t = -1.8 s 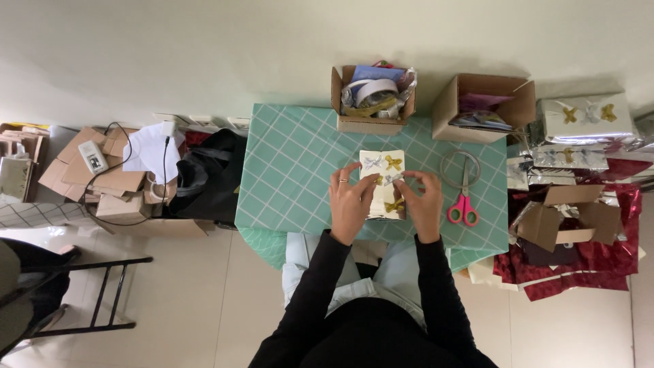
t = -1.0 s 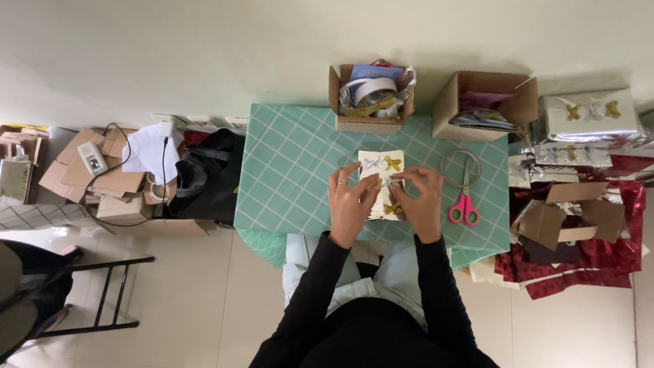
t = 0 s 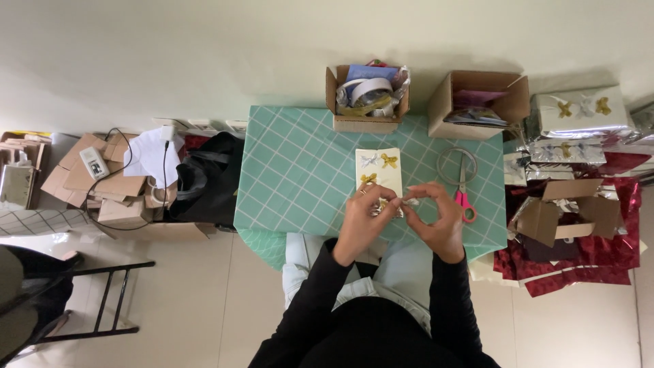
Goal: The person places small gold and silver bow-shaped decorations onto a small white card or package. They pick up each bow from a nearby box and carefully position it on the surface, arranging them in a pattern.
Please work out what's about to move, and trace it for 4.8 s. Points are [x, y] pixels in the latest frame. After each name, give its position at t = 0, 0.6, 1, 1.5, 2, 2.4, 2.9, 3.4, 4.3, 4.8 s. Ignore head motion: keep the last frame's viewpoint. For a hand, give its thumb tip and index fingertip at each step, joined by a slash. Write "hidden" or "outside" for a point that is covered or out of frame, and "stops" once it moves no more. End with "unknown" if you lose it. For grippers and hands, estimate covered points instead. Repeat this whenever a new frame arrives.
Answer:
right hand: [402, 204]/[412, 189] [402, 210]/[410, 191] [404, 211]/[414, 198] [397, 213]/[407, 204] [395, 217]/[404, 201] [396, 209]/[405, 208] [396, 208]/[406, 207] [396, 209]/[408, 212] [396, 203]/[394, 201] [394, 215]/[400, 211]

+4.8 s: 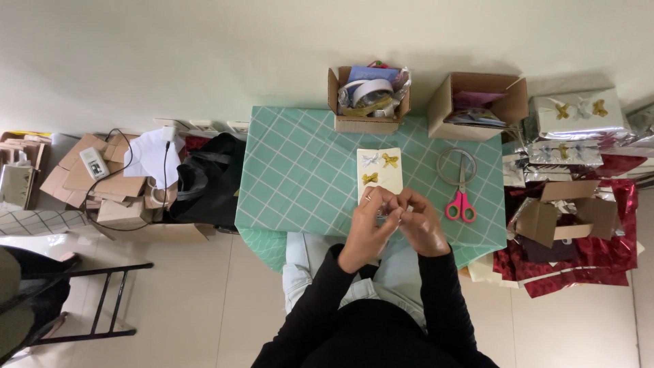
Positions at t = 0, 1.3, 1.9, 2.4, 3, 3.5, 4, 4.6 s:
small silver ribbon bow: [405, 209] [393, 181] [388, 178] stops
small gold ribbon bow: [370, 178] [370, 178] [370, 177] [369, 176] [369, 177] [368, 177] [370, 178] [387, 191]
left hand: [399, 209]/[396, 210] [365, 182]/[357, 170] [369, 184]/[369, 173] [371, 182]/[369, 172] [369, 184]/[368, 174] [372, 188]/[366, 172] [372, 187]/[365, 181] [387, 196]/[369, 181]
right hand: [396, 213]/[401, 209] [401, 176]/[405, 173] [397, 175]/[399, 172] [398, 176]/[401, 171] [399, 178]/[403, 171] [401, 179]/[405, 171] [409, 178]/[412, 171] [392, 193]/[392, 197]

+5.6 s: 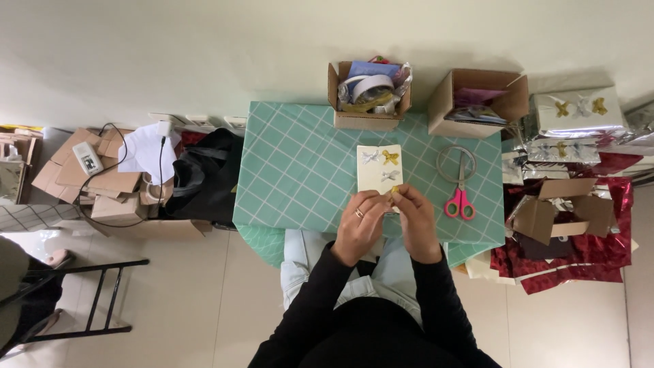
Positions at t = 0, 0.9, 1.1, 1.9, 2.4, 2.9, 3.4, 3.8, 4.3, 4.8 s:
small gold ribbon bow: [393, 192] [388, 192] [372, 184] [369, 171] stops
left hand: [389, 203]/[392, 203] [380, 191]/[380, 192] [368, 186]/[365, 184] [365, 174]/[363, 171] [368, 180]/[366, 172] [369, 181]/[366, 171] [358, 176]/[357, 168] [389, 200]/[388, 188] [404, 205]/[404, 194] [398, 203]/[396, 192]
right hand: [395, 193]/[391, 195] [394, 190]/[391, 190] [417, 177]/[407, 172] [424, 173]/[416, 170] [425, 172]/[419, 168] [411, 179]/[412, 175] [391, 204]/[396, 190] [396, 201]/[403, 191] [402, 204]/[406, 198] [421, 198]/[412, 192]

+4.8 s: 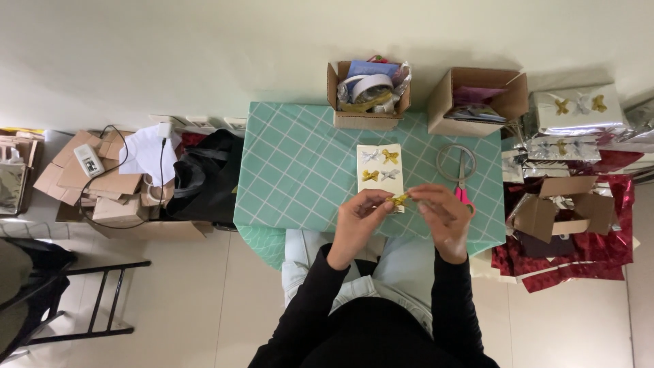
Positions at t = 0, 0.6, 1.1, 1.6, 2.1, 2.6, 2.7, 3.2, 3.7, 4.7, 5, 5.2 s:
left hand: [396, 204]/[395, 193] [401, 213]/[397, 199] [396, 206]/[390, 194] [404, 214]/[395, 191] [398, 209]/[398, 197] [400, 211]/[399, 204] [400, 211]/[399, 204] [399, 209]/[398, 201] [394, 199]/[393, 195] [384, 193]/[387, 189] [384, 194]/[387, 189] [392, 201]/[390, 195]
right hand: [419, 199]/[411, 193] [399, 206]/[403, 203] [397, 207]/[404, 191] [402, 206]/[399, 201] [407, 205]/[412, 198] [411, 204]/[410, 202] [410, 204]/[407, 203] [407, 201]/[405, 199] [403, 197]/[403, 192] stops

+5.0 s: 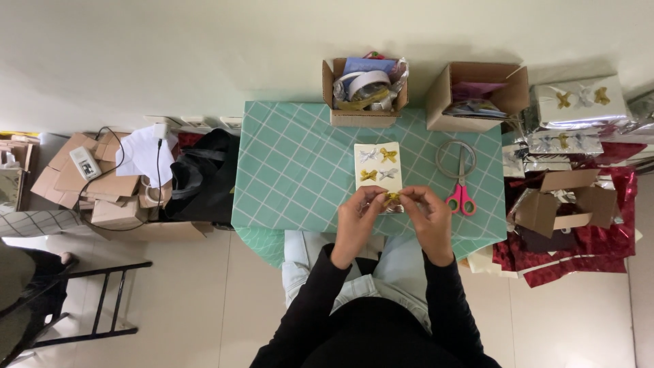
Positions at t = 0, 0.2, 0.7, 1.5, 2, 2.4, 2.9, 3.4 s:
small gold ribbon bow: [392, 197] [395, 200] [393, 203] [392, 213] [393, 218] [391, 213] [395, 212] [394, 222]
left hand: [382, 195]/[385, 190] [391, 203]/[388, 197] [386, 201]/[386, 201] [386, 209]/[387, 211] [385, 216]/[388, 214] [387, 214]/[387, 211] [388, 209]/[389, 210] [386, 218]/[388, 219]
right hand: [402, 197]/[402, 192] [403, 197]/[402, 194] [405, 200]/[401, 198] [400, 211]/[397, 206] [397, 214]/[394, 211] [400, 213]/[396, 209] [403, 207]/[398, 204] [402, 217]/[398, 214]

